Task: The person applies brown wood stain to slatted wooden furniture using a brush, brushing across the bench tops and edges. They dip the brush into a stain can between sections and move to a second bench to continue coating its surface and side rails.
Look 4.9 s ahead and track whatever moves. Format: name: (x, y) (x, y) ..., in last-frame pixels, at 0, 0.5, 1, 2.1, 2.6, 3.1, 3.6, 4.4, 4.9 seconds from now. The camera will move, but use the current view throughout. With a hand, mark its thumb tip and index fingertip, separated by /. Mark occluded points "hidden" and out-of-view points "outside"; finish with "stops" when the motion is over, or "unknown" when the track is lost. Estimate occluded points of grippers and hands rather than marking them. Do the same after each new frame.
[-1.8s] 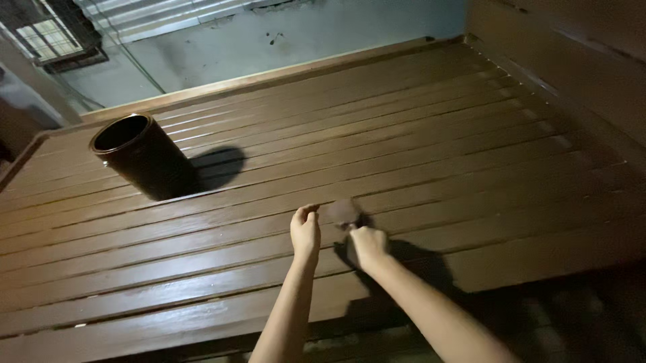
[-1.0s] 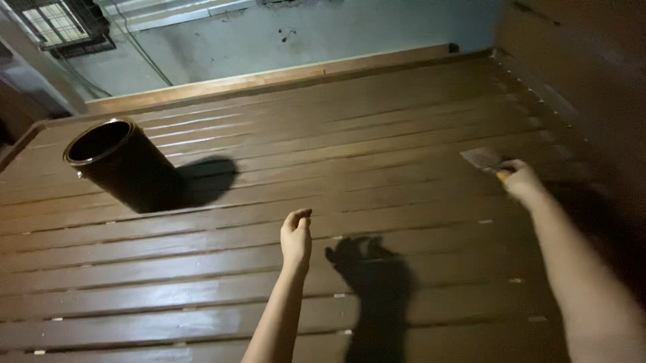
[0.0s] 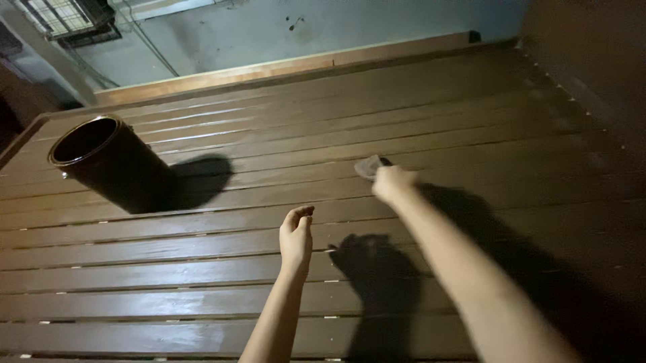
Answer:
paintbrush with yellow handle: (374, 169) (391, 160) (465, 160) (388, 158) (275, 181) (462, 164) (457, 165) (516, 165) (510, 160)
left hand: (307, 217)/(311, 209) (287, 227)/(291, 219) (285, 219)/(290, 210) (246, 236)/(251, 227) (245, 235)/(251, 226) (295, 222)/(300, 213) (331, 212)/(335, 203) (369, 201)/(372, 191) (369, 200)/(372, 192)
right hand: (386, 185)/(394, 180) (381, 175)/(390, 171) (466, 174)/(479, 171) (374, 163)/(394, 153) (285, 197)/(289, 194) (475, 177)/(477, 176) (465, 188)/(469, 183) (542, 189)/(536, 172) (531, 174)/(528, 172)

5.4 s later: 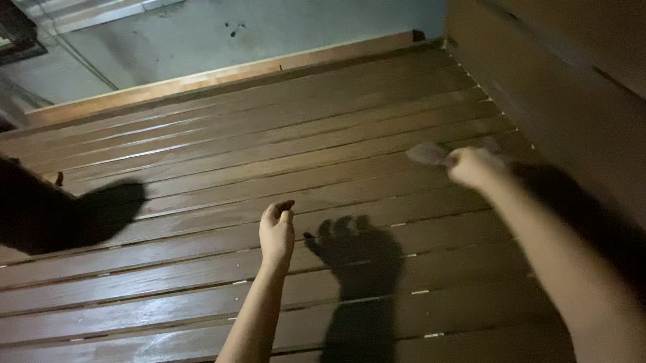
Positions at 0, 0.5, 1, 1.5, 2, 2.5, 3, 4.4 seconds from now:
paintbrush with yellow handle: (439, 157) (413, 161) (452, 150) (458, 149) (533, 164) (372, 216) (441, 213) (419, 278)
left hand: (287, 210)/(290, 202) (300, 207)/(294, 192) (280, 211)/(275, 195) (259, 221)/(257, 207) (259, 228)/(259, 212) (288, 229)/(289, 214) (270, 240)/(272, 225) (244, 294)/(249, 273)
right hand: (460, 173)/(456, 163) (434, 176)/(431, 163) (469, 165)/(476, 165) (457, 168)/(459, 167) (542, 180)/(546, 178) (397, 235)/(392, 225) (455, 248)/(450, 230) (419, 309)/(424, 306)

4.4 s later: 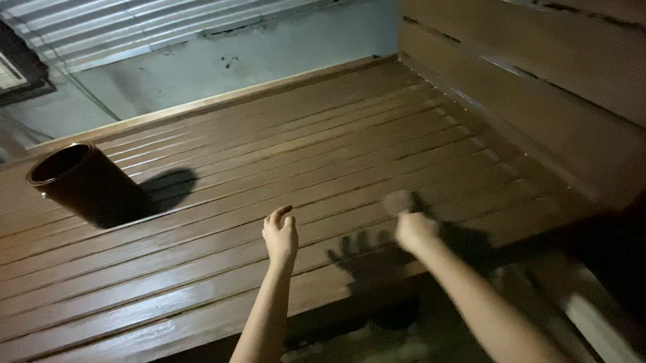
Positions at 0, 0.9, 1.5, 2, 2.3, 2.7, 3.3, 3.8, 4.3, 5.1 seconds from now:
paintbrush with yellow handle: (403, 208) (441, 128) (379, 132) (332, 147) (422, 119) (413, 117) (347, 138) (328, 145) (279, 160) (279, 167)
left hand: (290, 218)/(289, 208) (289, 187)/(289, 180) (282, 177)/(282, 170) (293, 176)/(294, 170) (291, 176)/(291, 170) (283, 180)/(283, 175) (251, 193)/(251, 186) (240, 200)/(239, 193) (227, 209)/(227, 202) (225, 209)/(225, 201)
right hand: (406, 227)/(409, 227) (449, 138)/(454, 132) (391, 145)/(388, 138) (341, 158)/(339, 156) (430, 128)/(428, 124) (416, 127)/(420, 130) (349, 140)/(353, 148) (338, 154)/(342, 155) (285, 164)/(290, 160) (283, 173)/(289, 171)

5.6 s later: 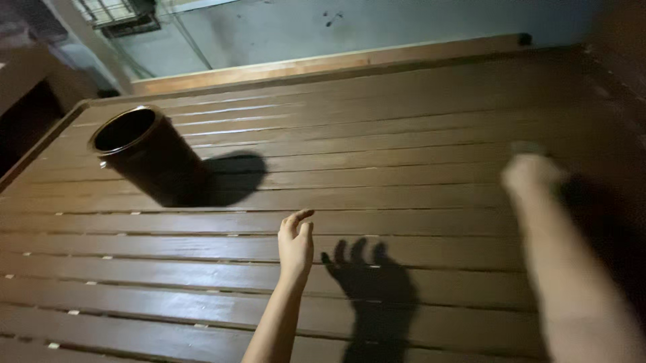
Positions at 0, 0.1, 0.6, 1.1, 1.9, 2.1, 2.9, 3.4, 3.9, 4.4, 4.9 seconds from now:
paintbrush with yellow handle: (526, 153) (466, 156) (501, 156) (643, 158) (504, 203) (604, 194) (450, 201) (202, 104) (204, 116) (196, 121) (183, 101)
left hand: (309, 224)/(312, 212) (317, 221)/(320, 210) (369, 208)/(371, 199) (381, 205)/(384, 195) (356, 231)/(358, 217) (333, 242)/(335, 227) (236, 243)/(241, 232) (152, 224)/(158, 212) (96, 246)/(101, 235) (101, 244)/(106, 234) (103, 244)/(107, 232)
right hand: (507, 172)/(519, 166) (451, 176)/(458, 169) (520, 175)/(520, 164) (627, 182)/(642, 186) (522, 228)/(523, 220) (586, 221)/(593, 215) (436, 225)/(450, 220) (222, 123)/(229, 114) (197, 118)/(206, 102) (185, 116)/(203, 102) (190, 81)/(202, 82)

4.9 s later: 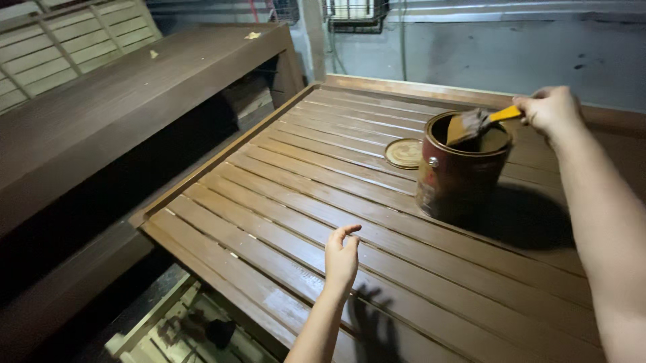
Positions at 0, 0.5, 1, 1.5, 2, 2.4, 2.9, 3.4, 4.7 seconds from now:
paintbrush with yellow handle: (482, 121) (475, 148) (492, 162) (542, 194) outside (550, 243) outside (588, 252) outside
left hand: (356, 239)/(358, 228) (375, 245)/(381, 232) (403, 255)/(410, 243) (458, 274)/(467, 260) (508, 292)/(515, 278) (494, 293)/(499, 279) (514, 288)/(518, 276) (511, 282)/(515, 271) (511, 293)/(515, 280)
right hand: (514, 105)/(523, 108) (491, 161)/(487, 157) (503, 188)/(497, 178) (586, 219)/(585, 196) outside (564, 263)/(563, 259) outside (620, 273)/(614, 260) outside

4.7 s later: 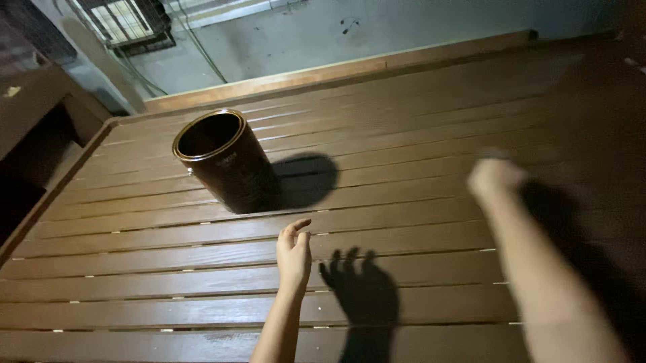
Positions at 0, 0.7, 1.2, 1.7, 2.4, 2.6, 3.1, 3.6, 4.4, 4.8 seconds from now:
paintbrush with yellow handle: (492, 157) (514, 147) (408, 155) (460, 145) (540, 144) (505, 148) (351, 176) (373, 156) (359, 177) (421, 182)
left hand: (305, 234)/(308, 222) (323, 227)/(326, 216) (322, 223)/(324, 213) (323, 226)/(325, 216) (329, 226)/(332, 216) (327, 228)/(329, 219) (298, 234)/(301, 223) (263, 246)/(267, 235) (269, 251)/(273, 239) (302, 236)/(306, 226)
right hand: (474, 176)/(485, 175) (513, 143)/(528, 129) (429, 141)/(439, 140) (462, 140)/(468, 136) (551, 142)/(560, 153) (504, 151)/(506, 162) (373, 181)/(364, 175) (374, 174)/(379, 175) (361, 195)/(365, 190) (437, 204)/(434, 187)

